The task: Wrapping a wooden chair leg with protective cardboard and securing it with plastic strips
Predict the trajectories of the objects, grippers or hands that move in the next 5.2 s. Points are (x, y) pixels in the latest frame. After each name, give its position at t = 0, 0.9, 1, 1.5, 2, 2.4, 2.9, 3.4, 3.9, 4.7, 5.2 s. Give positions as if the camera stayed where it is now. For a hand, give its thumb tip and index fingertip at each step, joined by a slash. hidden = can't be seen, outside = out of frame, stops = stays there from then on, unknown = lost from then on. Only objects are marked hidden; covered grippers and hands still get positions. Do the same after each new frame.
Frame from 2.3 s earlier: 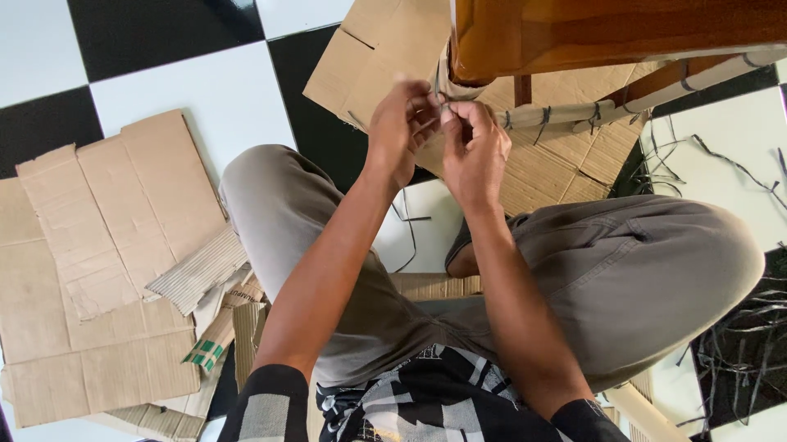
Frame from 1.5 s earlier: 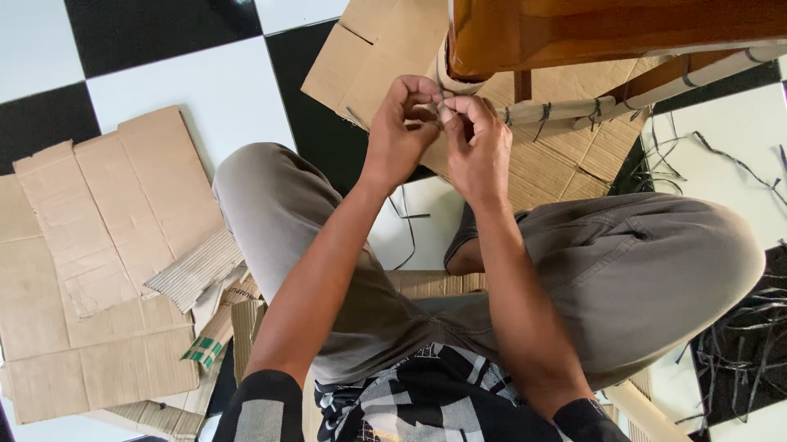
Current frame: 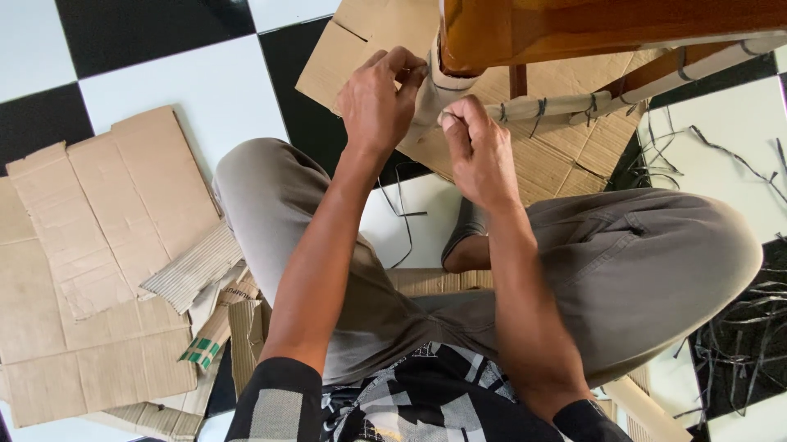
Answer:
left hand: (418, 74)/(416, 71) (417, 103)/(420, 107) (422, 102)/(425, 109) (422, 120)/(427, 118) (420, 125)/(428, 115) (411, 120)/(418, 109) (374, 61)/(417, 82) (426, 86)/(429, 100) (423, 87)/(426, 101) (421, 82)/(419, 105) (423, 96)/(425, 94)
right hand: (448, 123)/(447, 122) (432, 134)/(431, 131) (428, 133)/(420, 134) (442, 111)/(436, 115) (437, 103)/(434, 107) (434, 103)/(425, 93) (436, 104)/(436, 94) (440, 107)/(437, 98) (441, 102)/(443, 94) (433, 103)/(432, 93) (434, 103)/(433, 93)

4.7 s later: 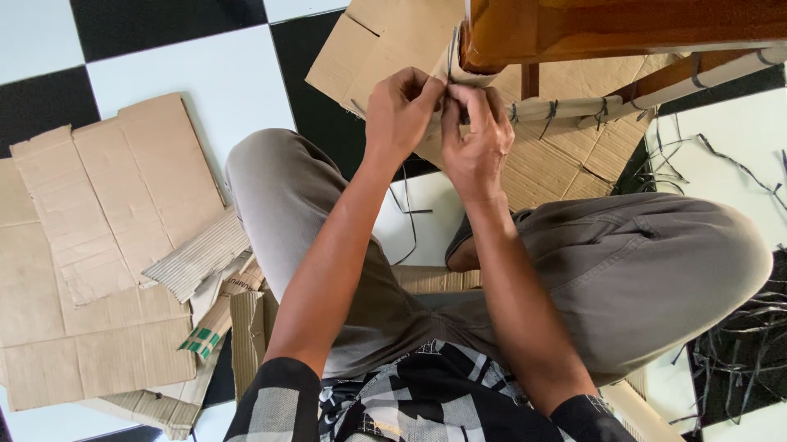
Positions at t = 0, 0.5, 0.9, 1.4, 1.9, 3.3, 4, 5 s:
dark plastic tying strip: (412, 222) (412, 222) (412, 222) (412, 222) (412, 222) (412, 208) (415, 163) (429, 135)
left hand: (437, 81)/(434, 103) (439, 95)/(441, 93) (437, 93)/(436, 88) (437, 75)/(435, 67) (435, 68)/(433, 58) (414, 137)/(409, 130) (414, 141)/(409, 152) (416, 123)/(417, 129)
right hand: (449, 102)/(449, 91) (451, 102)/(450, 92) (450, 104)/(450, 92) (457, 112)/(465, 95) (448, 117)/(450, 121) (416, 217)/(421, 221) (409, 167)/(406, 161) (436, 140)/(430, 147)

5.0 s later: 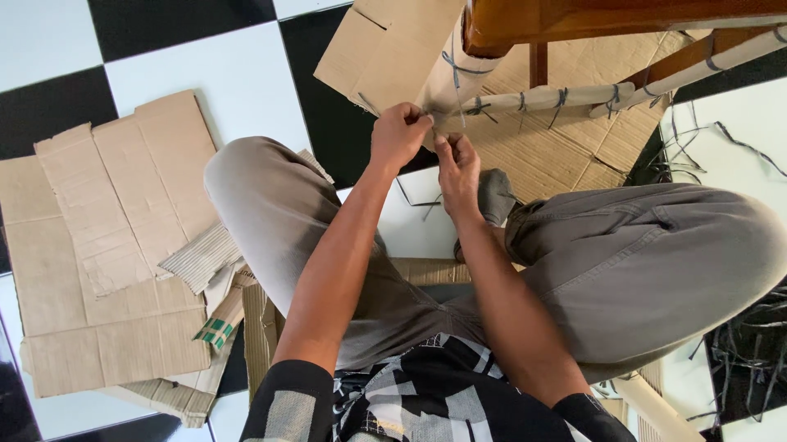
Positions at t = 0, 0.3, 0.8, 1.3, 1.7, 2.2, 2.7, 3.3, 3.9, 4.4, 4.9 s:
dark plastic tying strip: (435, 130) (443, 113) (477, 107) (458, 108) (455, 106) (442, 106) (441, 102) (447, 108) (435, 110) (438, 114) (431, 117)
left hand: (422, 118)/(423, 124) (409, 86)/(414, 93) (474, 106)/(444, 49) (463, 96)/(445, 53) (459, 97)/(458, 54) (437, 39)/(453, 53) (440, 42)/(450, 45) (420, 73)/(424, 82) (421, 96)/(418, 110) (433, 106)/(433, 110) (424, 111)/(425, 114)
right hand: (442, 134)/(437, 142) (482, 136)/(477, 137) (513, 95)/(505, 100) (463, 107)/(470, 94) (444, 97)/(467, 92) (445, 106)/(460, 104) (447, 108)/(463, 108) (467, 116)/(468, 102) (439, 121)/(439, 113) (427, 128)/(424, 124) (421, 130)/(419, 135)

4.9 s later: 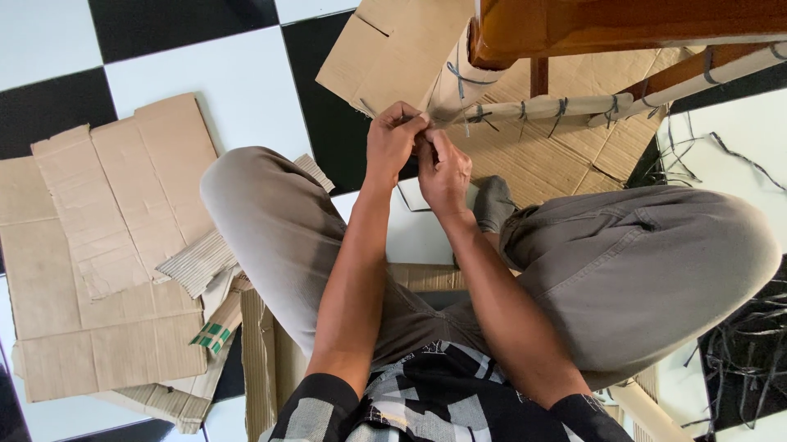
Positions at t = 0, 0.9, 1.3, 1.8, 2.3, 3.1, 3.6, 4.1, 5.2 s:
dark plastic tying strip: (430, 125) (434, 128) (439, 128) (439, 130) (435, 115) (434, 111) (436, 108) stops
left hand: (424, 119)/(424, 122) (427, 128)/(428, 131) (429, 126)/(432, 132) (433, 127)/(432, 136) (431, 134)/(434, 134) (428, 116)/(428, 115) (430, 104)/(431, 113) (433, 103)/(432, 108) (429, 98)/(428, 102)
right hand: (421, 138)/(419, 143) (433, 139)/(427, 142) (429, 144)/(423, 149) (431, 146)/(429, 150) (436, 111)/(437, 119) (439, 114)/(438, 111) (439, 110)/(437, 112) (444, 106)/(444, 105) (439, 107)/(441, 103)

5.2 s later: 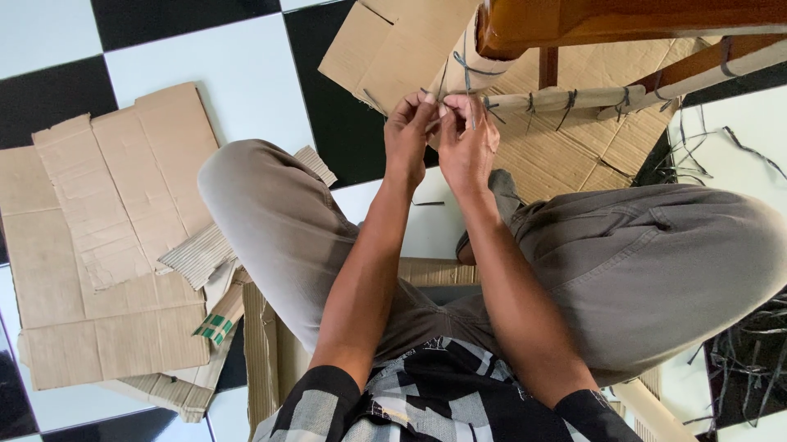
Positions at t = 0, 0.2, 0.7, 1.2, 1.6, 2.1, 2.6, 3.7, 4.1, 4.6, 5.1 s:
left hand: (433, 96)/(432, 101) (431, 89)/(432, 95) (427, 77)/(431, 82) (427, 73)/(432, 77) (432, 90)/(433, 101) (439, 107)/(439, 111) (449, 113)/(448, 114) (437, 119)/(438, 111) (439, 109)/(441, 102) (442, 96)/(443, 105) (439, 93)/(445, 100)
right hand: (444, 106)/(446, 102) (453, 105)/(455, 103) (458, 123)/(460, 115) (456, 126)/(459, 123) (453, 121)/(454, 124) (442, 130)/(438, 133) (455, 97)/(451, 113) (454, 109)/(446, 101) (447, 107)/(447, 98) (453, 103)/(448, 98) (451, 102)/(450, 99)

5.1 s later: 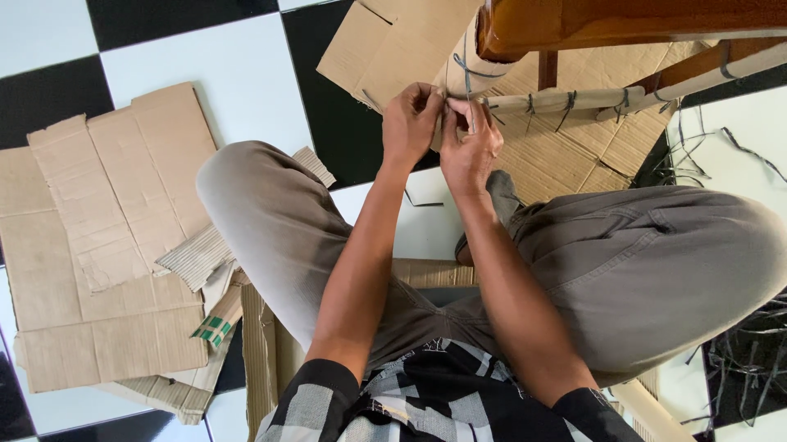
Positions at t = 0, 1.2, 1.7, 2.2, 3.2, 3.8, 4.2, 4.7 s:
right hand: (449, 104)/(447, 102) (453, 109)/(452, 108) (449, 109)/(449, 109) (450, 110)/(446, 102) (450, 110)/(444, 105) (458, 111)/(457, 107) (453, 127)/(454, 118) (451, 130)/(451, 125)

